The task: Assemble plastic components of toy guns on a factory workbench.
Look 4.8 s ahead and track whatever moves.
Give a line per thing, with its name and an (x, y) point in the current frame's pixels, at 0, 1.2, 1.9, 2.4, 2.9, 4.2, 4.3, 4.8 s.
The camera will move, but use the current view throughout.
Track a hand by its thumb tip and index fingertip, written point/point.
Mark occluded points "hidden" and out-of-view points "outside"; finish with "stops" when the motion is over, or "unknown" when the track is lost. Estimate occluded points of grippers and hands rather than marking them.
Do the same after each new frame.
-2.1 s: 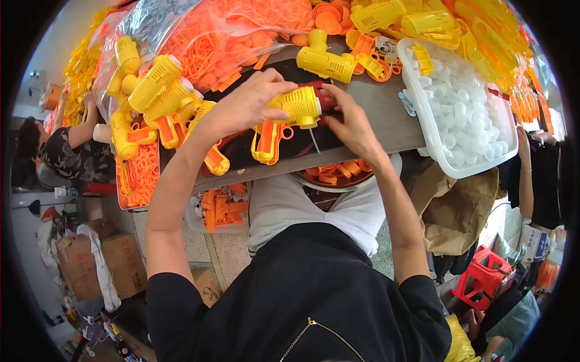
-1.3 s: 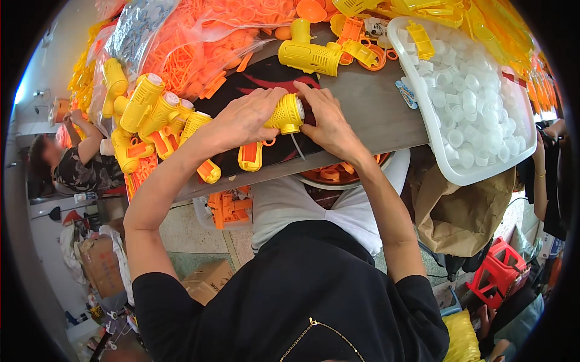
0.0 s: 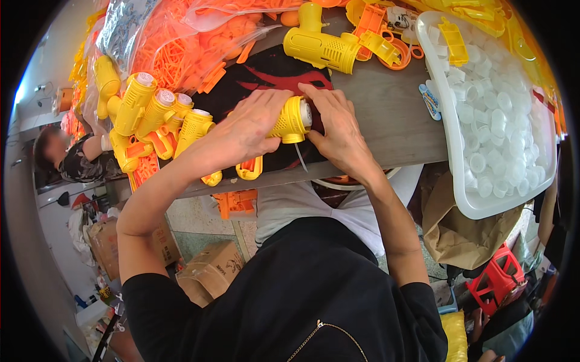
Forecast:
yellow toy gun with orange grip and clear tube: (283, 121) (286, 123) (286, 122) (281, 125) (280, 138) (220, 115) (228, 110) (232, 129)
left hand: (275, 139)/(291, 97) (275, 140)/(291, 97) (284, 138)/(309, 89) (267, 143)/(241, 89) (286, 160)/(267, 121) (253, 151)/(235, 103) (251, 140)/(234, 94) (227, 149)/(204, 94)
right hand: (314, 132)/(303, 86) (314, 133)/(301, 89) (295, 129)/(307, 91) (302, 151)/(311, 105) (294, 137)/(292, 119) (297, 155)/(293, 115) (301, 148)/(296, 115) (308, 148)/(302, 121)

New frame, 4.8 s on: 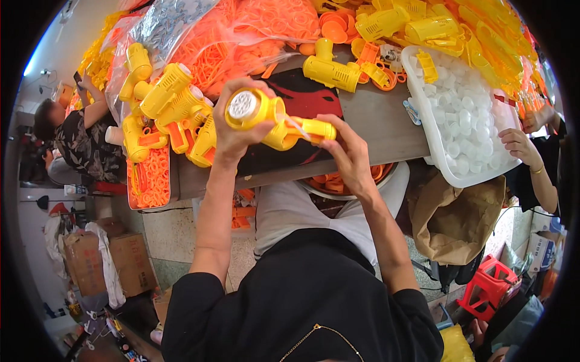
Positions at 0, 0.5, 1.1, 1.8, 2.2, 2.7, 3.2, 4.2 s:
yellow toy gun with orange grip and clear tube: (267, 118) (279, 106) (260, 119) (261, 137) (253, 136) (239, 116) (287, 121) (296, 112)
wide orange nozzle ring: (385, 81) (385, 81) (385, 81) (382, 87) (372, 100) (326, 130) (321, 97) (317, 101)
small yellow battery cover: (375, 73) (375, 73) (375, 73) (375, 73) (381, 91) (374, 97) stops
left hand: (269, 124)/(253, 83) (269, 123)/(258, 67) (253, 100)/(265, 99) (254, 119)/(268, 114) (255, 126)/(255, 114) (261, 129)/(240, 96) (299, 142)/(285, 96) (306, 138)/(299, 89)
right hand: (322, 144)/(319, 122) (317, 148)/(325, 122) (340, 129)/(340, 118) (382, 99)/(386, 90) (386, 95)/(382, 102) (335, 118)/(334, 105) (320, 108)/(315, 81) (306, 101)/(319, 90)

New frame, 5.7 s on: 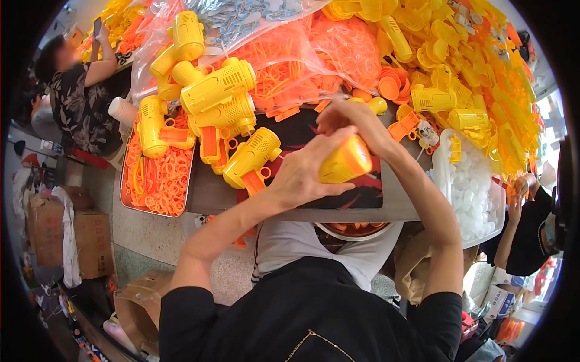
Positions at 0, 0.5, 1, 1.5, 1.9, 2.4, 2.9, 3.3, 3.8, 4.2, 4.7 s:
yellow toy gun with orange grip and clear tube: (343, 161) (273, 180) (321, 139) (325, 146) (330, 164) (323, 157) (333, 167) (343, 172) (354, 192) (343, 177) (289, 190)
wide orange nozzle ring: (357, 155) (260, 140) (312, 114) (309, 118) hidden hidden hidden hidden hidden hidden hidden
large orange dome cap: hidden hidden hidden hidden hidden (391, 84) (346, 161) (358, 166) (363, 189) (349, 170) (283, 174)
left hand: (344, 186)/(350, 135) (256, 162)/(285, 149) (336, 152)/(312, 119) (342, 161)/(312, 120) (331, 175)/(327, 140) (331, 179)/(315, 137) (350, 185)/(338, 138) (353, 190)/(357, 141) (356, 207)/(364, 172) (348, 197)/(345, 154) (299, 201)/(277, 160)
right hand: (330, 110)/(324, 121) (339, 113)/(336, 107) (334, 173)/(338, 171) (328, 178)/(346, 142) (365, 120)/(361, 113) (392, 94)/(392, 92) (359, 140)/(354, 141) (365, 143)/(361, 146) (354, 163)/(351, 166) (321, 131)/(320, 136) (279, 99)/(276, 91)

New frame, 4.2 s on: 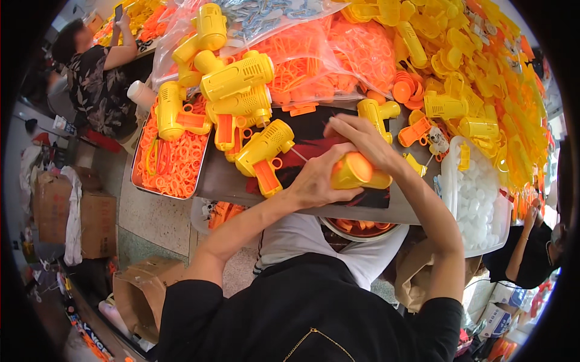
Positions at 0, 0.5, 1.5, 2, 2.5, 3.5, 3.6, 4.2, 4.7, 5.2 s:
yellow toy gun with orange grip and clear tube: (352, 174) (298, 182) (277, 177) (272, 169) (313, 170) (353, 178) (314, 183) (255, 189) (324, 163) (347, 166)
wide orange nozzle ring: hidden hidden hidden hidden hidden (346, 143) (302, 149) (234, 159) (326, 131) (349, 137)
large orange dome cap: (358, 167) (293, 166) (267, 156) (261, 150) (305, 144) (361, 210) (323, 214) (275, 221) hidden hidden
small orange end cap: hidden hidden (326, 110) (332, 105) (364, 150) hidden hidden (316, 194) (356, 186) (376, 204)
thin orange ring: hidden hidden hidden hidden hidden hidden hidden hidden (372, 148) (369, 159)
left hand: (355, 194)/(355, 152) (307, 193)/(288, 152) (288, 182)/(262, 142) (282, 174)/(251, 135) (320, 170)/(296, 128) (335, 177)/(332, 146) (311, 160)/(305, 143) (258, 185)/(237, 149) (341, 165)/(318, 121) (352, 168)/(348, 131)
right hand: (333, 127)/(332, 133) (295, 95)/(292, 87) (352, 109)/(355, 108) (330, 107)/(335, 109) (374, 146)/(350, 133) (389, 183)/(383, 188) (358, 178)/(356, 180) (340, 69)/(339, 67) (367, 158)/(379, 138) (376, 157)/(374, 158)

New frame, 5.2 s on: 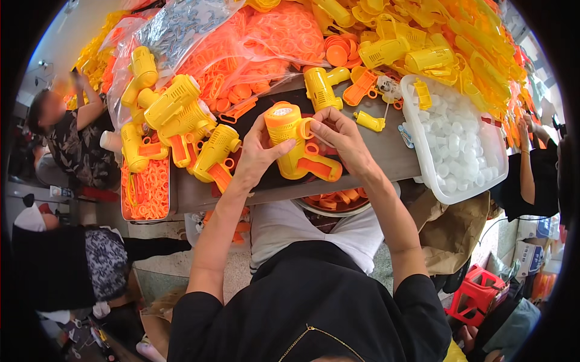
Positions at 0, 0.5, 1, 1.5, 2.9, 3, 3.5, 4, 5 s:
yellow toy gun with orange grip and clear tube: (290, 143) (293, 138) (309, 135) (309, 145) (306, 148) (308, 148) (300, 152) (303, 151) (295, 146)
wide orange nozzle ring: (283, 115) (287, 116) (326, 119) (338, 128) hidden hidden hidden hidden hidden
small orange end cap: (335, 171) (319, 189) (304, 190) (308, 194) (302, 194) (301, 193) (290, 194) (298, 195) (278, 193)
thin orange ring: (307, 129) (302, 139) hidden hidden hidden hidden hidden hidden (316, 158)
small bunch of blue oval labels: (406, 135) (406, 135) (406, 135) (406, 135) (406, 135) (406, 135) (406, 135) (406, 135) (393, 135)
left hand: (294, 143)/(282, 110) (309, 137)/(275, 102) (317, 130)/(300, 96) (212, 93)/(207, 95) (287, 153)/(285, 138) (287, 152)/(286, 138) (287, 153)/(284, 137) (292, 166)/(290, 135) (271, 150)/(273, 134)
right hand: (312, 124)/(314, 126) (311, 132)/(304, 120) (332, 121)/(317, 114) (329, 137)/(339, 120) (289, 148)/(291, 146) (289, 147)/(292, 145) (286, 148)/(289, 144) (295, 142)/(298, 141) (382, 146)/(388, 140)

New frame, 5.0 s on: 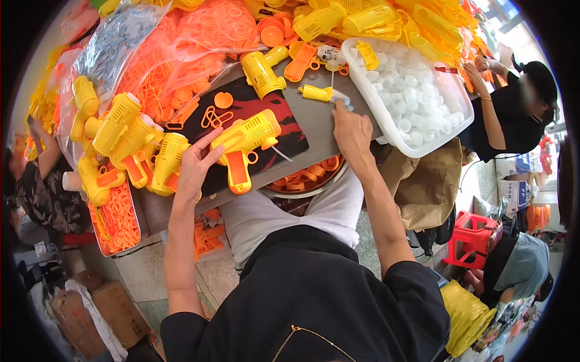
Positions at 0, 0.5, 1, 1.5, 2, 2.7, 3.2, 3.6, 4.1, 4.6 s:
yellow toy gun with orange grip and clear tube: (245, 137) (237, 133) (249, 129) (251, 127) (251, 130) (247, 129) (249, 130) (251, 131) (231, 125) (233, 139)
large orange dome cap: hidden hidden hidden (221, 138) (221, 139) (220, 142) (221, 142) (224, 143) (229, 103) (258, 125)
small orange end cap: (240, 188) (231, 183) (241, 180) (243, 179) (244, 180) (244, 180) (246, 179) (249, 180) (268, 139) (274, 163)
orange oval loop frame: (214, 118) (214, 118) (214, 118) (214, 118) (214, 118) (214, 118) (214, 118) (214, 118) (224, 107) (233, 100)
blue oval label: hidden (319, 122) (328, 115) (328, 111) (259, 123) (241, 130) (244, 131) (245, 132) hidden hidden
small bunch of blue oval labels: (343, 100) (323, 114) stops
left hand: (222, 146)/(221, 130) (217, 140)/(218, 125) (228, 137)/(226, 120) (232, 141)/(226, 129) (234, 141)/(229, 128) (240, 142)/(234, 131) (240, 143)/(234, 131) (239, 143)/(235, 132) (234, 153)/(212, 114) (235, 157)/(228, 122)
right hand: (335, 115)/(340, 107) (330, 119)/(337, 114) (336, 113)/(337, 109) (336, 105)/(337, 108) (265, 117)/(276, 115) (260, 136)/(251, 126) (255, 121)/(253, 106) (252, 128)/(248, 110) (244, 108)/(234, 103) (241, 96)/(241, 94)

